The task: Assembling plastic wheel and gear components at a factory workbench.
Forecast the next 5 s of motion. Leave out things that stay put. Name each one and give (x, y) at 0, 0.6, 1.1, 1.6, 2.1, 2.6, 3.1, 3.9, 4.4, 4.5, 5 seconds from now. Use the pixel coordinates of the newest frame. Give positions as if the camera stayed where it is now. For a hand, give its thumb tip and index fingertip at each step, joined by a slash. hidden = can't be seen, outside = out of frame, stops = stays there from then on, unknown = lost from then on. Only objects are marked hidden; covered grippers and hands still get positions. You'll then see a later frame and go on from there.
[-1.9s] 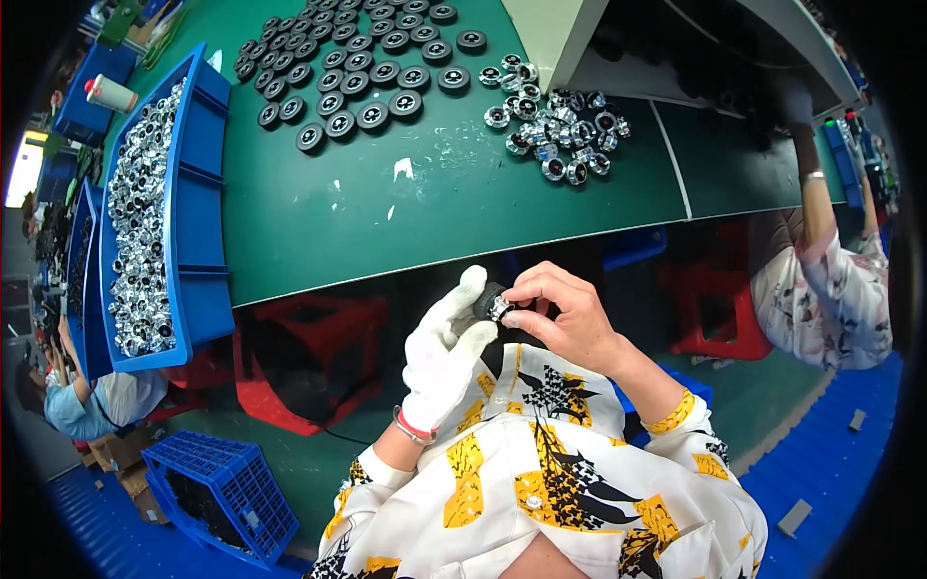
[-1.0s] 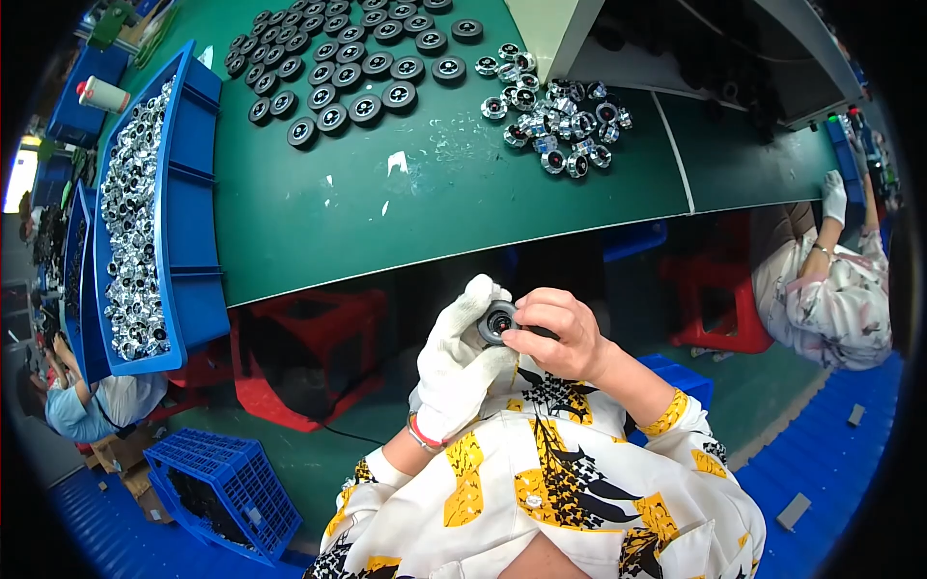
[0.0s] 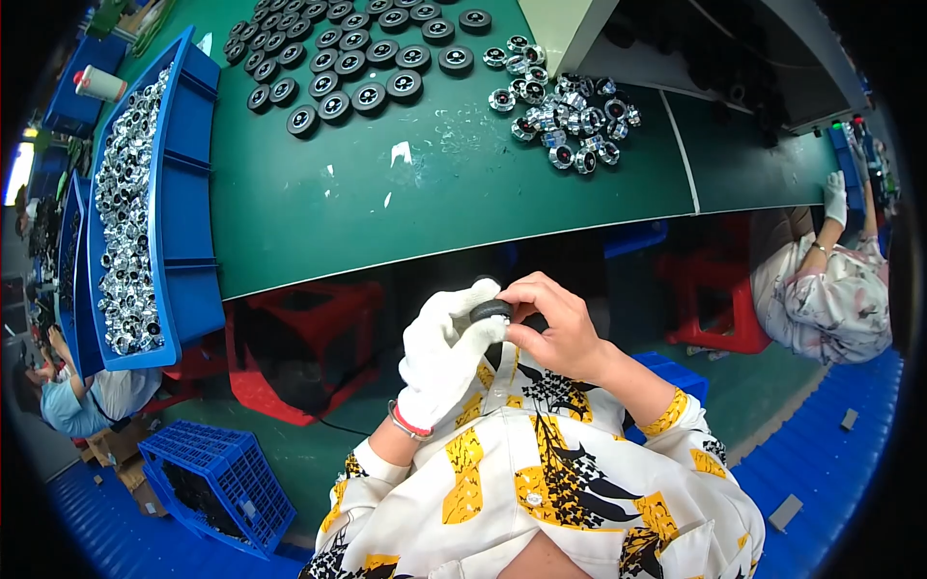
black rubber tire: (491, 310) (483, 305) (489, 299) (496, 292) (498, 296) (497, 297) (492, 294) (505, 306) (506, 302) (507, 301) (510, 308)
chrome wheel hub: (497, 320) hidden hidden (498, 295) (498, 299) (497, 298) (492, 297) (505, 307) stops
left hand: (494, 326)/(485, 288) (487, 312)/(487, 288) (494, 306)/(491, 272) (500, 301)/(491, 263) (495, 301)/(496, 270) (495, 300)/(494, 268) (498, 304)/(492, 265) (509, 310)/(502, 267) stops
right hand: (505, 330)/(506, 298) (504, 315)/(492, 291) (511, 308)/(499, 286) (511, 312)/(504, 272) (504, 312)/(506, 276) (501, 316)/(502, 270) (502, 322)/(499, 271) (502, 322)/(515, 288) (511, 326)/(510, 283) (508, 324)/(513, 280) (500, 324)/(517, 291)

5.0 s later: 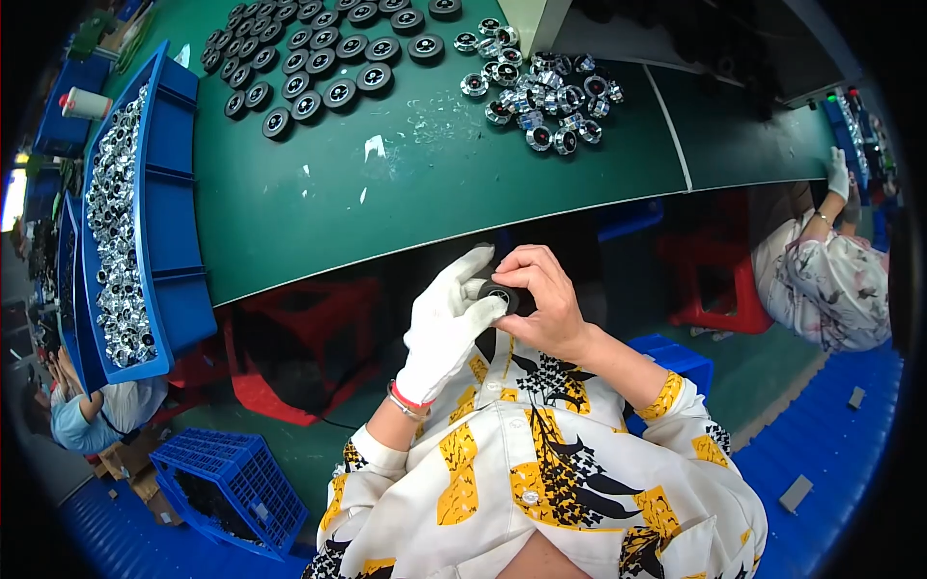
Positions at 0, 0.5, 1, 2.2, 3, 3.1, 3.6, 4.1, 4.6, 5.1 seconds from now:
black rubber tire: (498, 298) (504, 298) (498, 290) (492, 288) (482, 292) (480, 291) (337, 180) (247, 136) stops
chrome wheel hub: (498, 298) (503, 298) (498, 290) (492, 288) (482, 292) (479, 291) (328, 185) (274, 155) (240, 137) (240, 137)
black rubber tire: hidden hidden hidden hidden hidden hidden hidden hidden (586, 16) (554, 188)
left hand: (500, 304)/(486, 255) (501, 304)/(481, 253) (484, 291)/(481, 256) (468, 288)/(474, 256) (477, 291)/(472, 255) (479, 295)/(472, 256) (390, 280)/(406, 239) (354, 290)/(357, 253) (449, 261)/(445, 219) (487, 256)/(490, 223)
right hand: (489, 315)/(503, 281) (495, 312)/(497, 278) (494, 322)/(489, 268) unknown

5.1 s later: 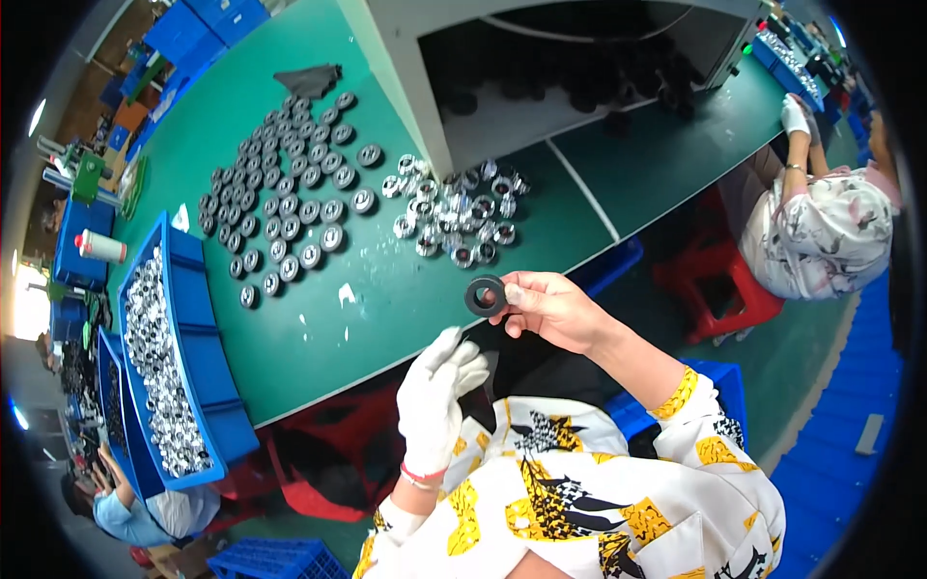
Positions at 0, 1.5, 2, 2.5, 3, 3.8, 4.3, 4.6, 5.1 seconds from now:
black rubber tire: (485, 297) (462, 393) (463, 389) (462, 390) (461, 387) (462, 388) (470, 377) (462, 377) (461, 392)
chrome wheel hub: hidden (518, 189) (518, 189) (518, 189) (518, 189) (518, 189) (530, 189) (524, 278) (459, 394)
left hand: (453, 362)/(453, 333) (422, 384)/(430, 364) (429, 392)/(430, 369) (445, 401)/(453, 362) (439, 394)/(451, 362) (444, 399)/(456, 357) (454, 388)/(469, 347) (446, 389)/(459, 346) (447, 404)/(458, 364)
right hand: (510, 288)/(490, 296) (479, 370)/(472, 398) (484, 370)/(469, 392) (469, 410)/(464, 385) (469, 403)/(464, 368) (474, 408)/(469, 373) (537, 195)/(532, 168) (523, 288)/(511, 265) (479, 403)/(463, 383)

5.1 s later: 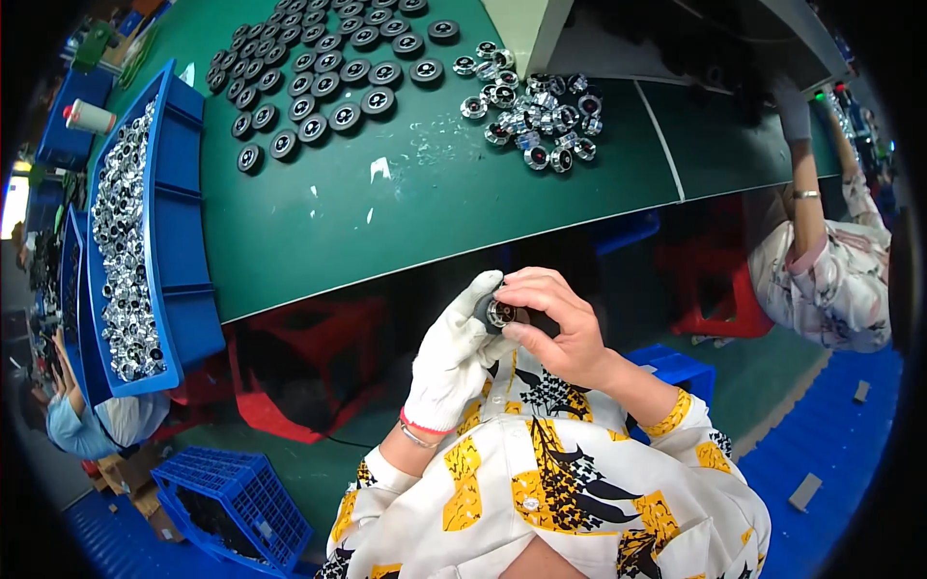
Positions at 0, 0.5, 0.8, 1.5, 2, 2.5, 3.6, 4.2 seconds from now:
black rubber tire: (494, 311) (485, 314) (494, 317) (497, 317) (493, 307) (491, 300) (486, 290) (489, 298)
chrome wheel hub: (501, 311) (490, 316) (498, 324) (497, 316) (496, 311) hidden (486, 293) (489, 301)
left hand: (477, 322)/(489, 278) (492, 330)/(481, 285) (500, 335)/(483, 281) (498, 329)/(488, 288) (496, 316)/(489, 283) (491, 305)/(487, 276) (480, 296)/(477, 273) (486, 303)/(480, 269)
right hand: (512, 327)/(504, 299) (507, 338)/(502, 321) (514, 333)/(507, 295) (518, 321)/(511, 300) (512, 319)/(507, 293) (501, 319)/(502, 285) (496, 313)/(491, 274) (497, 314)/(502, 269)

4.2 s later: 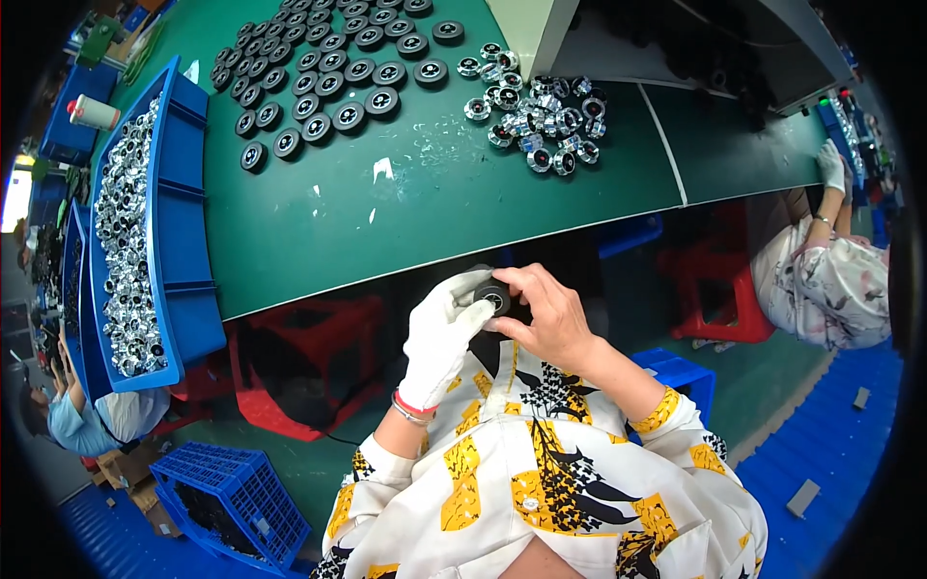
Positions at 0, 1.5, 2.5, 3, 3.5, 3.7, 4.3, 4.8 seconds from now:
black rubber tire: (491, 298) (510, 290) (493, 301) (484, 315) (371, 256) (286, 210) (263, 189) (231, 140)
chrome wheel hub: (491, 301) (509, 290) (493, 301) (482, 316) (370, 253) (286, 209) (263, 188) hidden
left hand: (488, 303)/(483, 270) (448, 292)/(458, 269) (443, 303)/(451, 278) (468, 302)/(472, 280) (405, 299)/(434, 283) (400, 314)/(423, 295) (391, 314)/(411, 296) (409, 313)/(427, 298)
right hand: (498, 315)/(504, 269) (516, 317)/(497, 266) (513, 307)/(481, 275) (502, 329)/(472, 291) (392, 281)/(363, 230) (305, 229)/(290, 192) (299, 191)/(286, 175) (253, 166)/(252, 156)

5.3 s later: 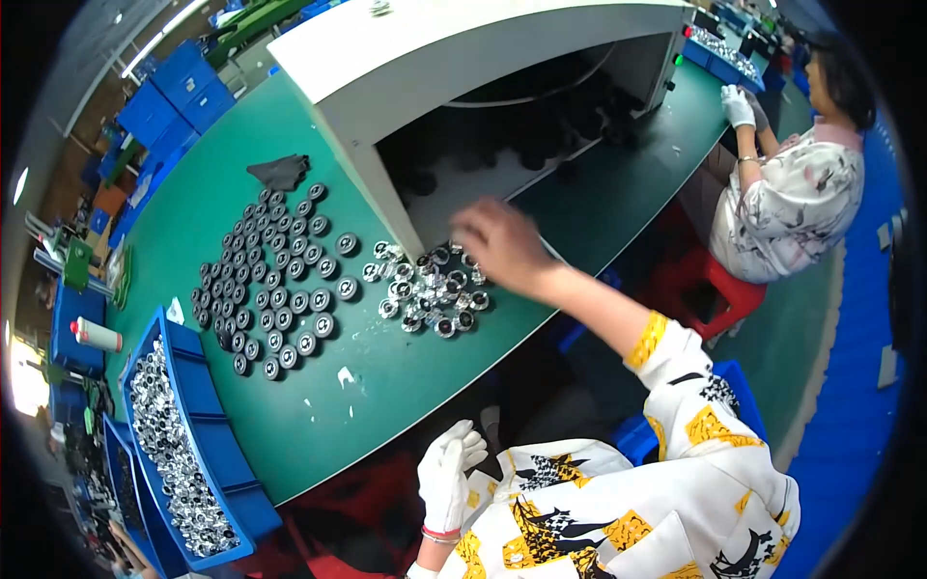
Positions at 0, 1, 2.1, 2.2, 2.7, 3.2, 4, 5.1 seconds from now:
black rubber tire: (420, 182) (461, 361) (423, 385) (423, 383) (422, 386) (433, 400) (454, 439) (445, 448)
left hand: (456, 440)/(465, 426) (447, 438)/(452, 415) (216, 349)/(216, 345) (213, 354)/(215, 348) (231, 356)/(224, 348) (366, 430)/(362, 404) (480, 459)/(434, 416) (436, 457)/(454, 413)
right hand: (459, 241)/(458, 225) (481, 364)/(464, 340) (451, 389)/(433, 368) (452, 387)/(435, 366) (449, 394)/(431, 372) (453, 402)/(438, 378) (476, 444)/(460, 421) (501, 375)/(490, 362)

